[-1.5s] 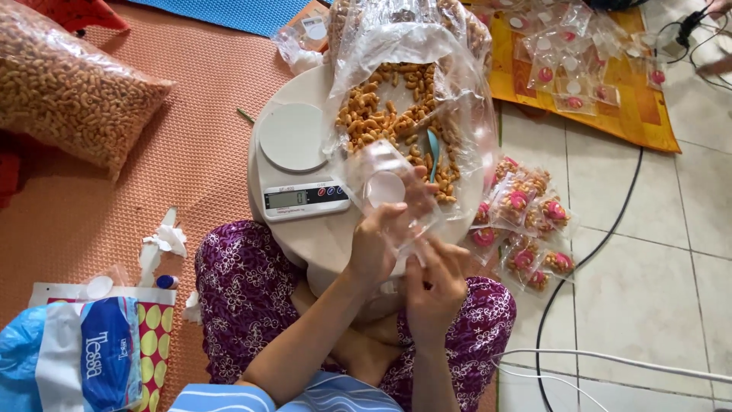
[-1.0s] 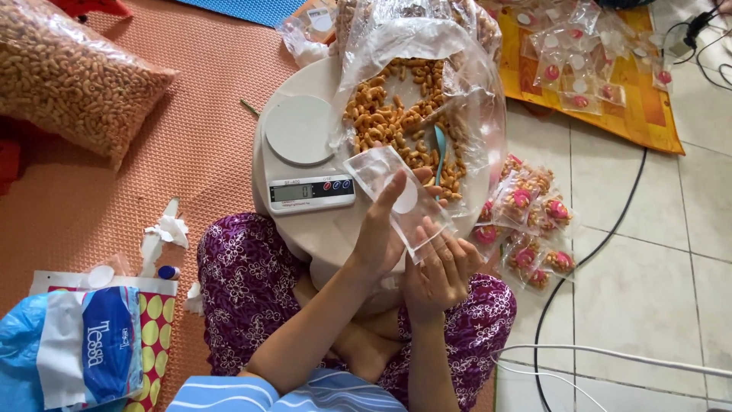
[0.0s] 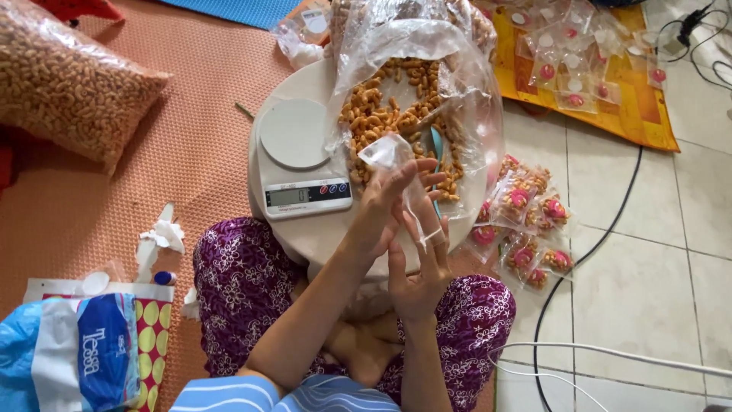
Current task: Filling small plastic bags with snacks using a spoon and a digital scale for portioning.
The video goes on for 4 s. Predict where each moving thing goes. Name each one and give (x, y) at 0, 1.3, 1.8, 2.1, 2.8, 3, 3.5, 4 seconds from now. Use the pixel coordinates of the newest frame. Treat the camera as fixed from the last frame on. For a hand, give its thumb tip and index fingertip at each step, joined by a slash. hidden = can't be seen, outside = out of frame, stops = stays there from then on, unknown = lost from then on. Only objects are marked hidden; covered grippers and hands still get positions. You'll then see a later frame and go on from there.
small clear zip bag with round pink sticker: (403, 192) (389, 208) (402, 200) (385, 197) (391, 298) (393, 301) (385, 306) (361, 275)
left hand: (406, 165)/(429, 158) (381, 179)/(372, 139) (398, 222)/(407, 162) (411, 213)/(407, 180) (418, 328)/(423, 240) (421, 330)/(416, 241) (407, 326)/(408, 269) (389, 292)/(376, 227)
right hand: (391, 239)/(407, 216) (385, 261)/(392, 230) (389, 261)/(404, 225) (395, 253)/(407, 235) (426, 326)/(424, 311) (423, 325)/(419, 312) (412, 325)/(408, 319) (437, 210)/(438, 199)

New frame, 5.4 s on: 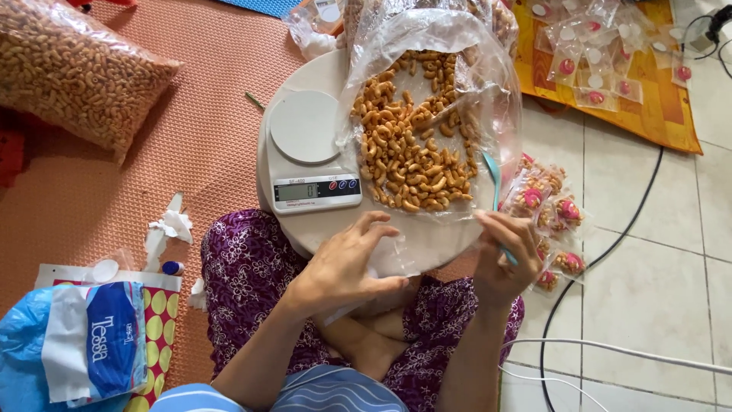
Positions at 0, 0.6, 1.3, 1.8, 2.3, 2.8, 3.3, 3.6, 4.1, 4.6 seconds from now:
small clear zip bag with round pink sticker: (383, 265) (394, 255) (397, 234) (399, 215) (394, 195) (387, 187) (389, 246) (387, 241) (382, 255) (386, 248)
teal plastic spoon: (496, 200) (473, 195) (490, 180) (495, 198) (501, 188) (494, 215) (521, 218) (529, 214) (551, 228) (548, 202)
left hand: (401, 286)/(395, 235) (414, 277)/(405, 232) (421, 253)/(411, 206) (419, 230)/(400, 190) (428, 201)/(405, 152) (413, 193)/(396, 144) (415, 260)/(409, 215) (415, 254)/(409, 211) (406, 268)/(402, 228) (418, 266)/(411, 224)
right hand: (488, 227)/(480, 220) (421, 216)/(430, 218) (442, 190)/(450, 192) (444, 205)/(450, 207) (458, 192)/(461, 197) (444, 221)/(449, 221) (485, 205)/(505, 215) (488, 193)/(490, 210) (518, 211)/(523, 228) (521, 225)/(523, 213)

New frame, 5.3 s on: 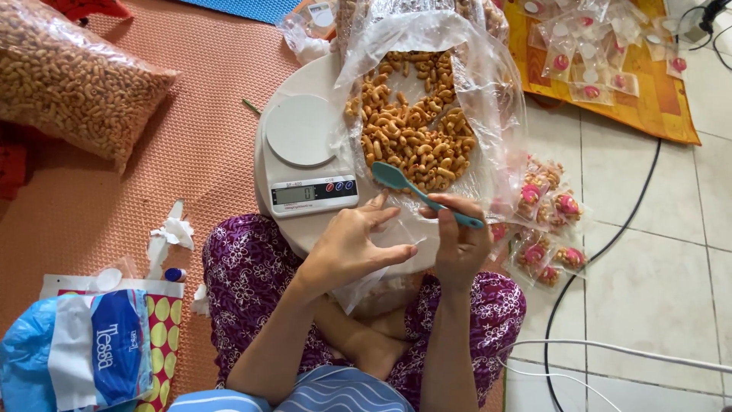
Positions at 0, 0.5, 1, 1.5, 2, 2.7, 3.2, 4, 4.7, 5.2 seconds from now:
small clear zip bag with round pink sticker: (385, 246) (387, 238) (389, 232) (390, 230) (395, 223) (405, 189) (410, 179) (396, 185) (391, 183) (405, 171)
teal plastic spoon: (423, 195) (474, 178) (485, 172) (478, 178) (480, 173) (481, 160) (486, 145) (454, 155) (481, 174) (490, 151)
left hand: (412, 255)/(397, 212) (410, 260)/(399, 205) (408, 244)/(390, 197) (410, 245)/(390, 196) (418, 234)/(395, 185) (427, 203)/(398, 161) (428, 195)/(404, 155) (417, 202)/(385, 160) (410, 199)/(378, 153) (419, 186)/(393, 145)
right hand: (443, 205)/(440, 199) (476, 197)/(476, 188) (493, 176)/(497, 162) (487, 185)/(485, 173) (494, 169)/(496, 166) (519, 158)/(535, 154) (527, 120)/(554, 98) (476, 157)/(473, 154) (495, 182)/(493, 173) (523, 149)/(535, 140)

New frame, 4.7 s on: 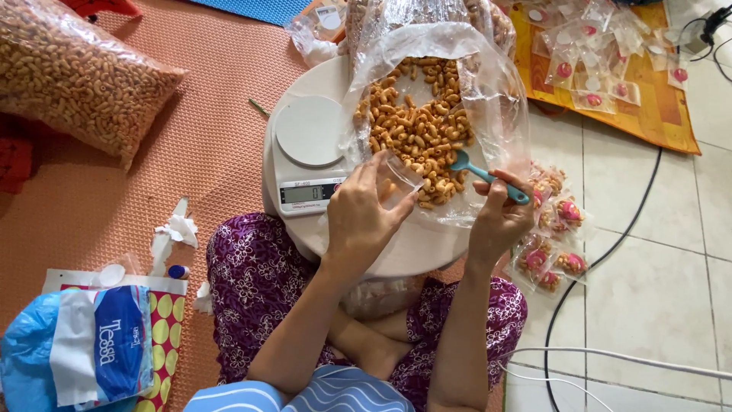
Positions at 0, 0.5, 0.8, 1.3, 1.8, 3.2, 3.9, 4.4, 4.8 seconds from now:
small clear zip bag with round pink sticker: (397, 183) (410, 172) (409, 169) (401, 159) (404, 159) (393, 154) (409, 160) (426, 157) (431, 159)
teal plastic spoon: (485, 175) (494, 152) (487, 145) (486, 175) (496, 186) (475, 173) (512, 146) (507, 114) (487, 109)
left hand: (415, 199)/(384, 153) (423, 187)/(398, 146) (425, 184)/(400, 144) (417, 174)/(390, 137) (414, 168)/(391, 138) (418, 165)/(381, 117) (424, 174)/(396, 129) (448, 175)/(414, 126) (455, 171)/(415, 123)
right hand: (499, 183)/(497, 174) (527, 151)/(539, 143) (514, 134)/(529, 107) (514, 185)/(525, 174) (519, 201)/(528, 193) (498, 173)/(505, 168) (560, 148)/(577, 136) (538, 90)/(570, 46) (506, 84)/(531, 37)

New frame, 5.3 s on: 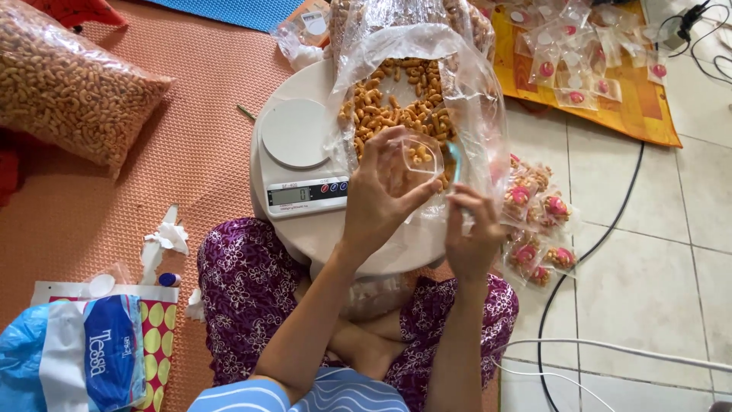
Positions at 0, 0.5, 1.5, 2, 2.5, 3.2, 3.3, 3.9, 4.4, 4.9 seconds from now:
small clear zip bag with round pink sticker: (412, 167) (419, 201) (406, 232) (403, 239) (405, 244) (411, 256) (409, 251) (417, 261) stops
left hand: (447, 189)/(404, 129) (422, 204)/(419, 170) (438, 205)/(426, 197) (417, 197)/(419, 207) (420, 202)/(421, 211) (429, 217)/(426, 219) (427, 214)/(424, 216) (438, 225)/(433, 227) (436, 227)/(432, 228) (435, 231)/(428, 234)
right hand: (453, 199)/(449, 195) (465, 207)/(468, 202) (436, 207)/(435, 210) (440, 209)/(432, 219) (445, 215)/(435, 222) (442, 225)/(438, 229) (438, 222)/(435, 222) (440, 231)/(436, 233) (446, 233)/(440, 235) (434, 232)/(435, 235)

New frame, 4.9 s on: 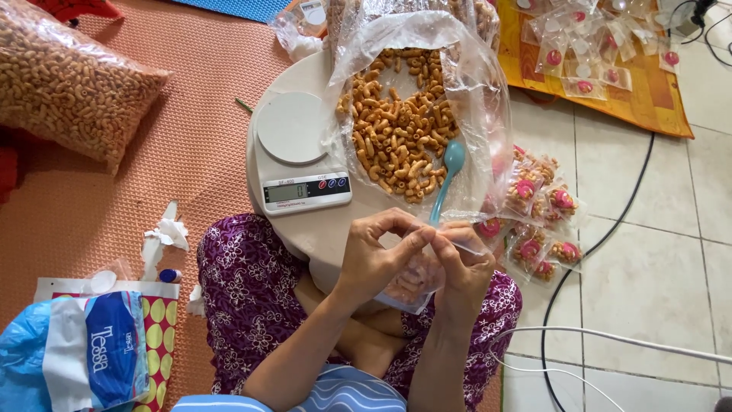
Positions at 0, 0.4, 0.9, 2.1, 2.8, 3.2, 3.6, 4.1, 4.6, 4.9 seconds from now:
small clear zip bag with round pink sticker: (414, 272) (410, 270) (399, 269) (285, 126) (294, 129) stops
left hand: (433, 235)/(426, 239) (425, 227)/(419, 233) (391, 244)/(398, 235) (267, 169)/(248, 142) (313, 185)/(311, 161) (423, 274)/(438, 260) (407, 272)/(440, 259) (287, 191)/(304, 168) (290, 156)/(265, 167) (289, 153)/(264, 169)
right hand: (433, 236)/(434, 238) (431, 232)/(429, 235) (451, 264)/(450, 256) (475, 264)/(481, 250) (480, 263)/(484, 249) (460, 259)/(464, 244) (452, 256)/(456, 242) (466, 257)/(471, 241) stops

